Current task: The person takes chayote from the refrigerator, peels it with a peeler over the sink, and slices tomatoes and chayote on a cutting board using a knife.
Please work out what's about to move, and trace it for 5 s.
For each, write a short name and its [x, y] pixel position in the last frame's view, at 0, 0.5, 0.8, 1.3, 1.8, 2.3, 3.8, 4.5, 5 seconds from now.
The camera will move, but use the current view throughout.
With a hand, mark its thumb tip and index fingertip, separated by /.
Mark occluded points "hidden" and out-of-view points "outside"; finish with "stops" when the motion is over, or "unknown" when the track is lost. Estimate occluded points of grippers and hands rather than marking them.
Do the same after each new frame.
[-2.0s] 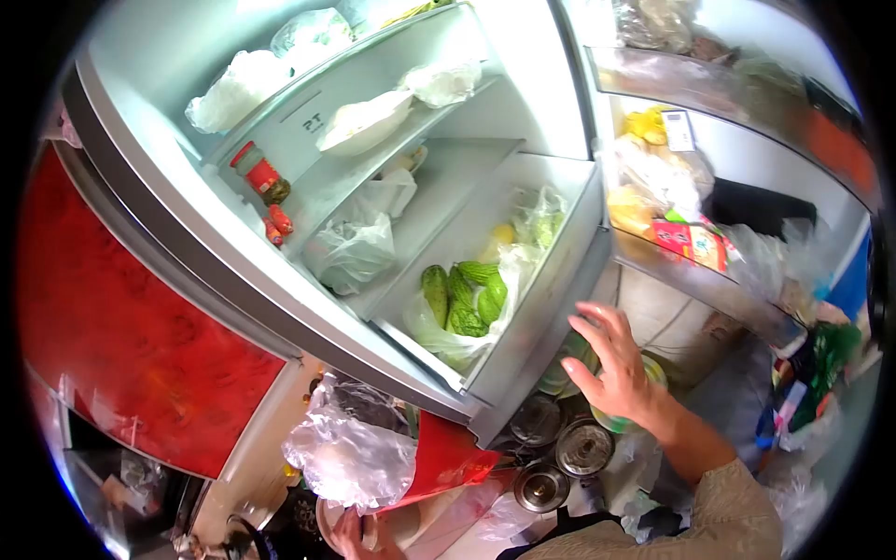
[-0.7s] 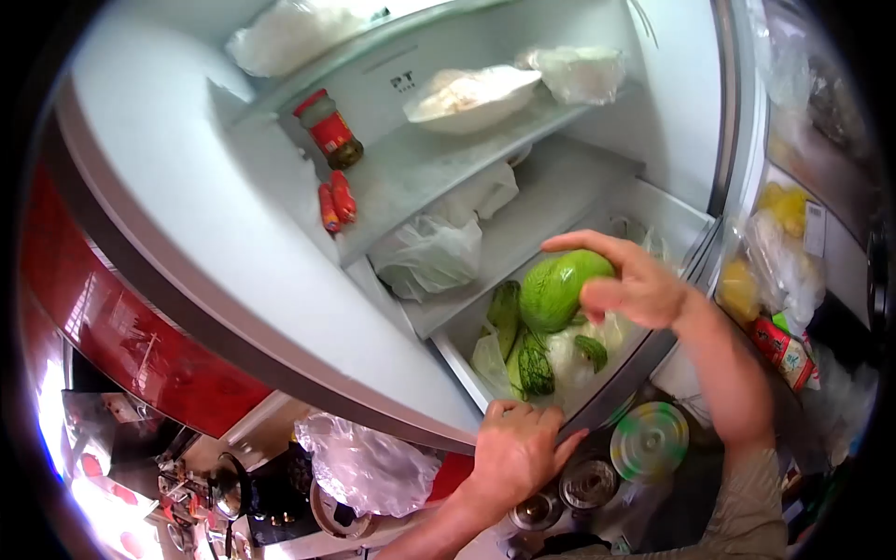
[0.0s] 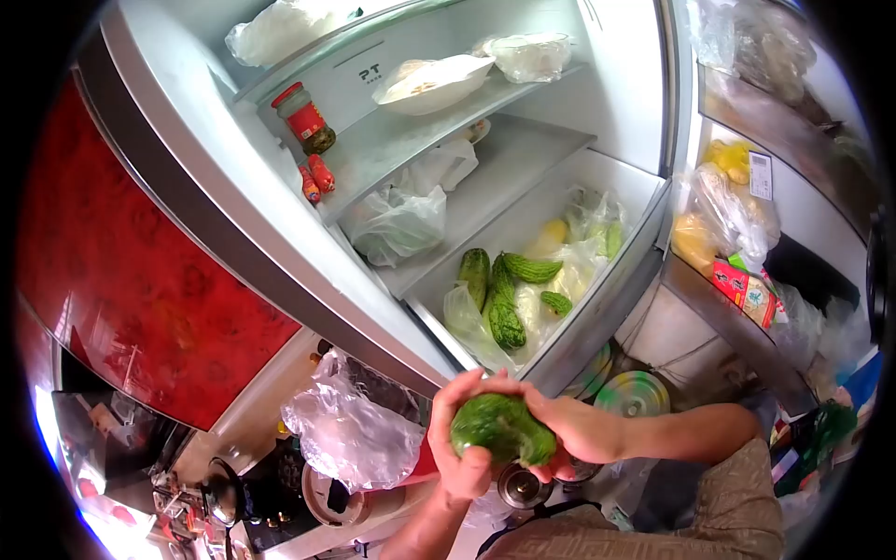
large green bell pepper: [500, 428] [512, 486] [494, 502] [515, 508] [510, 521] [491, 539] [514, 531] outside outside
small wrinkled green pepper: [505, 325] [506, 330] [510, 278] [509, 467] [500, 503] [478, 520] [512, 502] [377, 542] outside
thin plastic vegetable bag: [479, 328] [479, 328] [479, 328] [479, 328] [482, 326] [513, 311] hidden hidden hidden
refrigerator door with shelves: [777, 210] [777, 210] [777, 210] [777, 210] [777, 210] [777, 210] [801, 208] [737, 281] [604, 311]
left hand: [474, 457]/[471, 365] [510, 499]/[505, 446] [493, 506]/[488, 466] [496, 498]/[502, 444] [499, 513]/[502, 488] [478, 529]/[483, 504] [505, 506]/[520, 484] [341, 542]/[400, 527] outside
right hand: [529, 390]/[529, 453] [526, 334]/[488, 320] [529, 304]/[496, 266] [505, 473]/[504, 450] [522, 366]/[534, 349] [535, 259]/[539, 249] unknown

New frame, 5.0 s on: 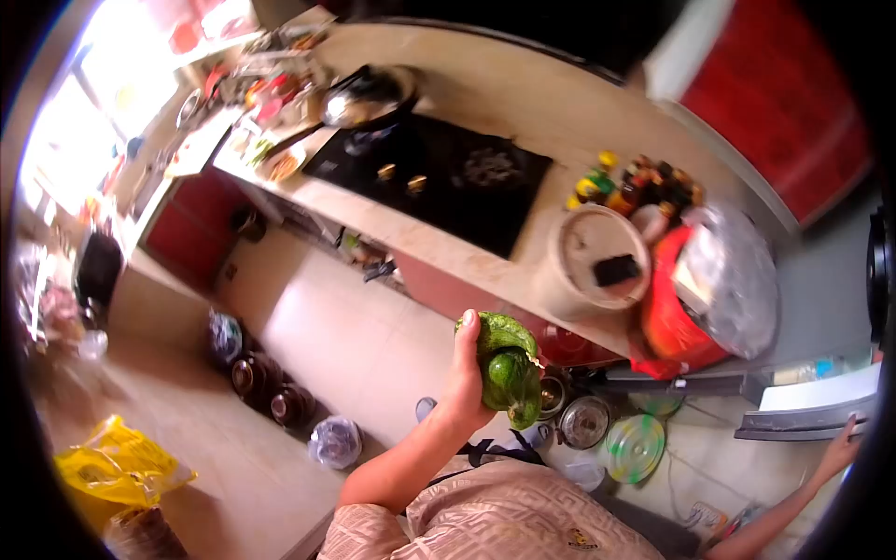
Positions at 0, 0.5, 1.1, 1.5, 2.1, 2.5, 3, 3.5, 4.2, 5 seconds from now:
large green bell pepper: [512, 384] [277, 355] [197, 308] [169, 264] [119, 204] [129, 168] [130, 171] [131, 172] [134, 179] [138, 175]
small wrinkled green pepper: [501, 333] [269, 316] [189, 287] [163, 256] [114, 205] [126, 171] [138, 154] [125, 175] [128, 180] [136, 174]
left hand: [461, 313]/[527, 338] [255, 310]/[286, 315] [185, 279]/[195, 287] [158, 250]/[168, 257] [107, 208]/[119, 203] [129, 167]/[126, 172] [143, 150]/[138, 155] [119, 179]/[128, 172] [124, 183]/[131, 177] [133, 175]/[139, 171]

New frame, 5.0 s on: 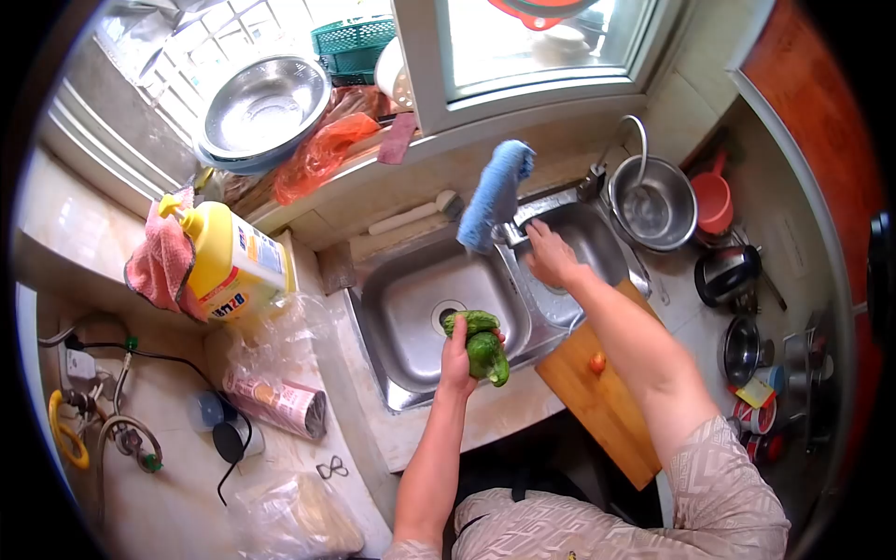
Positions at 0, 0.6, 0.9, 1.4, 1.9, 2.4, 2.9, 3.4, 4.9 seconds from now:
large green bell pepper: [487, 357] [443, 314] [451, 312] [454, 308] [450, 311] [452, 304] [462, 320] [464, 330] [468, 310]
small wrinkled green pepper: [470, 322] [446, 287] [451, 281] [450, 284] [451, 285] [459, 282] [461, 282] [457, 292] [459, 277]
left hand: [454, 316]/[488, 323] [437, 265]/[441, 270] [442, 265]/[449, 274] [450, 273]/[448, 272] [435, 274]/[443, 281] [444, 267]/[448, 276] [451, 269]/[464, 282] [444, 287]/[466, 292] [460, 270]/[464, 270]
right hand: [533, 253]/[530, 230] [445, 279]/[454, 277] [453, 262]/[461, 269] [460, 269]/[463, 283] [455, 275]/[456, 288] [463, 280]/[471, 291] [467, 266]/[464, 266] [455, 257]/[460, 269] [461, 257]/[464, 274]

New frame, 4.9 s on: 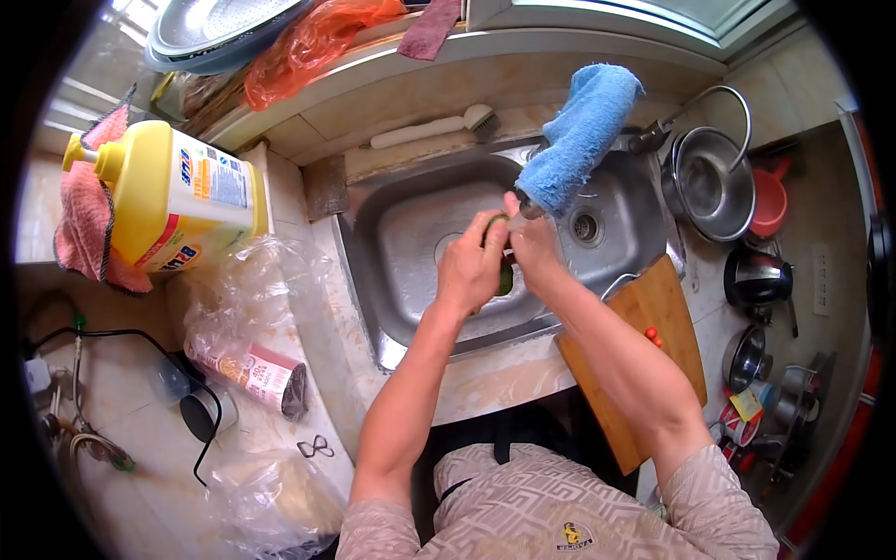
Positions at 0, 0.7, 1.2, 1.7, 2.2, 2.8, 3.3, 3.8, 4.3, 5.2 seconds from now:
large green bell pepper: [503, 277] [486, 242] [480, 267] [475, 274] [485, 245] [479, 255] [493, 246] [462, 256] [465, 272] [504, 252]
small wrinkled green pepper: [494, 228] [529, 277] [506, 249] [530, 258] [536, 278] [514, 258] [516, 252] [518, 246] [505, 242] hidden
left hand: [502, 223]/[503, 219] [474, 209]/[491, 204] [486, 239]/[485, 230] [457, 242]/[472, 239] [503, 237]/[481, 227] [462, 249]/[460, 230] [496, 254]/[474, 216] [435, 256]/[464, 241] [439, 255]/[455, 233] [496, 240]/[494, 218]
right hand: [502, 201]/[498, 221] [497, 239]/[499, 259] [504, 217]/[501, 210] [532, 220]/[516, 223] [515, 220]/[508, 257] [511, 232]/[506, 246] [505, 247]/[507, 226] [507, 210]/[502, 211] [498, 209]/[481, 213] [511, 237]/[506, 218]

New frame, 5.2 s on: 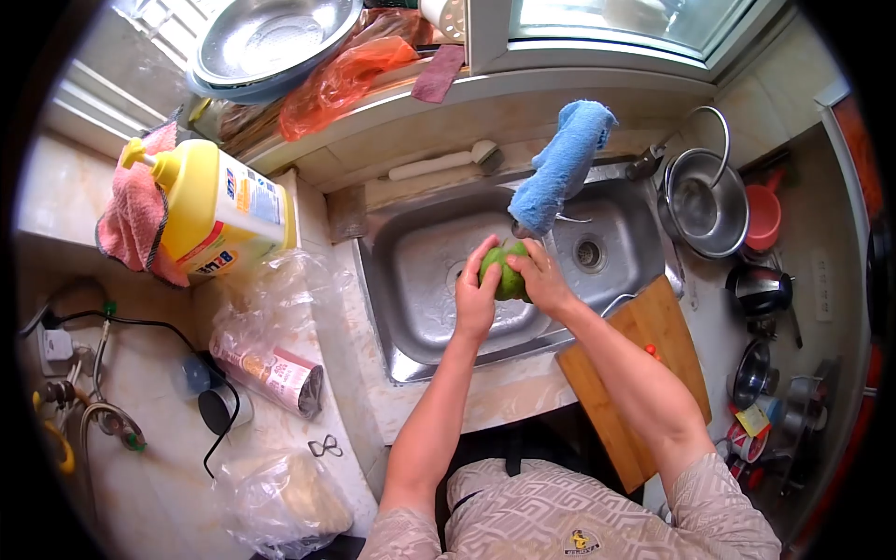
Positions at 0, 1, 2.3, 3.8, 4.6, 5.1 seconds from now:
large green bell pepper: [504, 272] [450, 303] [485, 287] [441, 332] [486, 327] [469, 331]
small metal peeler: hidden hidden [638, 286] [437, 396] [502, 317] [510, 292]
left hand: [496, 259]/[494, 241] [442, 294]/[451, 280] [468, 266]/[495, 262] [411, 309]/[454, 307] [469, 296]/[500, 308] [449, 303]/[478, 310]
right hand: [509, 257]/[506, 242] [505, 322]/[502, 292] [635, 292]/[638, 275] [448, 407]/[452, 402] [508, 322]/[513, 312] [510, 290]/[518, 286]

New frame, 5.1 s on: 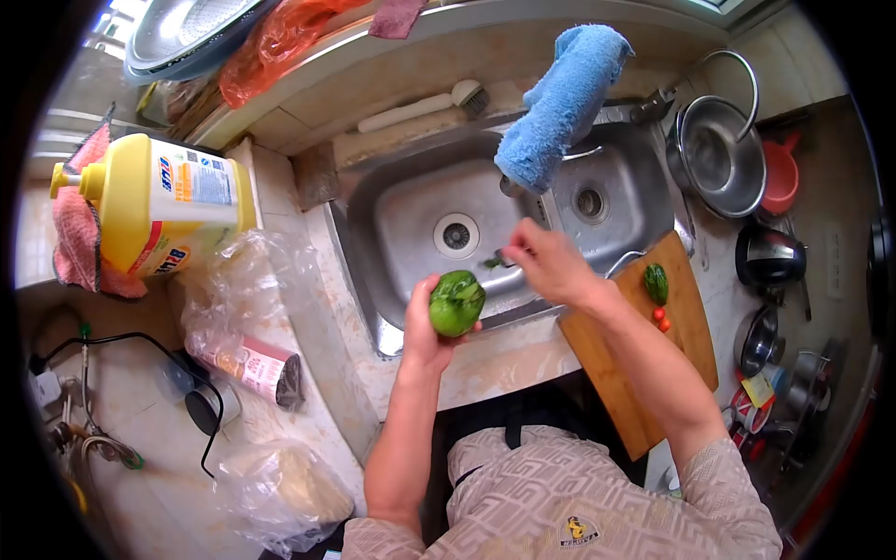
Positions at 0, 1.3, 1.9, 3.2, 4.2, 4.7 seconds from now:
large green bell pepper: [456, 304] [451, 317] [436, 300] [441, 316] [455, 295] [449, 289]
small metal peeler: [503, 258] [497, 246] [464, 286] [470, 279] [488, 279] [479, 268]
left hand: [431, 273]/[466, 278] [435, 285]/[460, 293] [404, 279]/[438, 265] [414, 295]/[442, 289] [441, 291]/[426, 269] [415, 310]/[404, 262]
right hand: [502, 256]/[512, 250] [486, 240]/[501, 235] [450, 291]/[462, 295] [465, 262]/[478, 266] [483, 277]/[493, 275] [473, 264]/[473, 269]

